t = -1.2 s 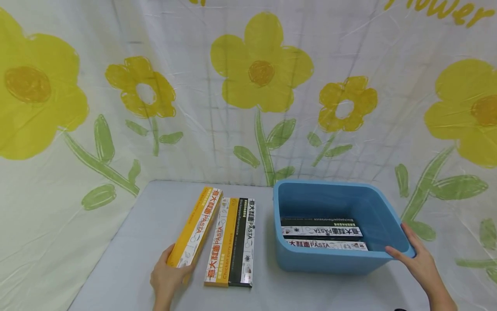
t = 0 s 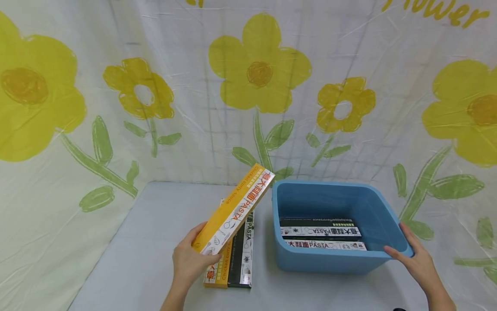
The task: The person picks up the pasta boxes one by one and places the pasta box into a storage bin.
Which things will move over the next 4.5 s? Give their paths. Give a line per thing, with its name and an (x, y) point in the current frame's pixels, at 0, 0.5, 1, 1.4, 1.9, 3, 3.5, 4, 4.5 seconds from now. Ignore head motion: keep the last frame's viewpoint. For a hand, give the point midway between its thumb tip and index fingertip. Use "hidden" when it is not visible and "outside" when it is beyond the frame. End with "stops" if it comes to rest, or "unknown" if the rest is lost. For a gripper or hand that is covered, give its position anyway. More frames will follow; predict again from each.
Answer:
yellow and white pasta box: (235, 210) (257, 205) (277, 206) (296, 206) (321, 211) (338, 226) (335, 237) (332, 238) (331, 241)
left hand: (209, 239) (228, 232) (244, 226) (261, 222) (286, 219) (316, 227) (317, 233) (315, 234) (316, 238)

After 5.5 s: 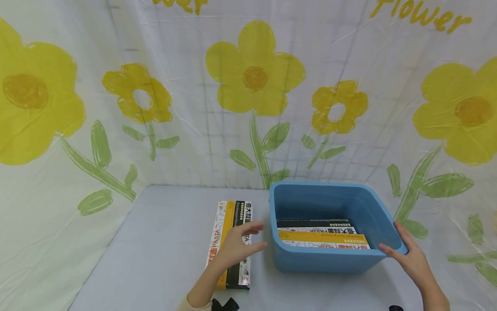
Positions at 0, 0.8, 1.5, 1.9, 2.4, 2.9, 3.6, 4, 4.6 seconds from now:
yellow and white pasta box: (221, 240) (221, 240) (214, 238) (214, 237) (211, 241) (209, 232) (215, 214) (225, 206) (240, 197)
left hand: (263, 234) (215, 270) (199, 268) (201, 265) (197, 265) (194, 257) (199, 239) (207, 231) (219, 222)

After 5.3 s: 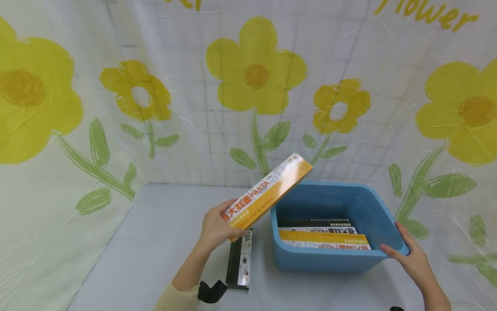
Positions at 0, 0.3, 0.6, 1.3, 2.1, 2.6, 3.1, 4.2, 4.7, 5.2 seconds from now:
yellow and white pasta box: (266, 194) (280, 194) (289, 196) (308, 205) (313, 214) (318, 218) stops
left hand: (239, 215) (250, 213) (257, 211) (281, 210) (293, 208) (302, 216) (307, 214) (298, 199) (261, 217) (241, 250)

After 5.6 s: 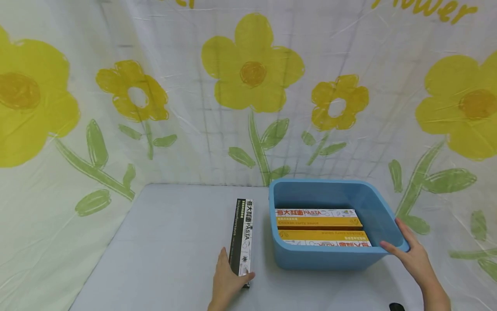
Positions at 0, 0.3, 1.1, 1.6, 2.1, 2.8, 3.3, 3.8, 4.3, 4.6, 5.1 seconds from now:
black and white pasta box: (241, 239) (241, 240) (241, 240) (238, 242) (229, 237) (228, 228) (230, 220) (244, 216) (264, 209) (277, 206) (287, 205)
left hand: (235, 261) (237, 266) (236, 267) (230, 270) (222, 267) (221, 260) (220, 254) (228, 249) (240, 240) (248, 233) (257, 228)

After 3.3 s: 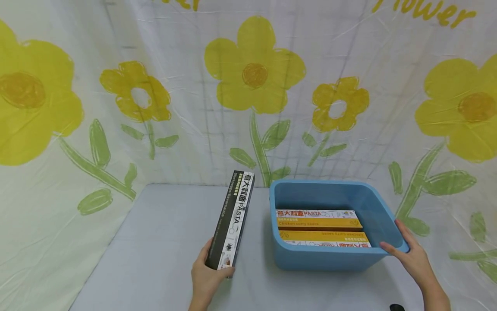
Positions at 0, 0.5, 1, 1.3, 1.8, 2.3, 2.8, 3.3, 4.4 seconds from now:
black and white pasta box: (231, 220) (245, 215) (265, 209) (277, 206) (288, 205) (299, 207) (315, 209) (319, 216) (325, 227)
left hand: (220, 254) (229, 249) (241, 240) (249, 233) (257, 228) (266, 224) (280, 222) (282, 219) (300, 223)

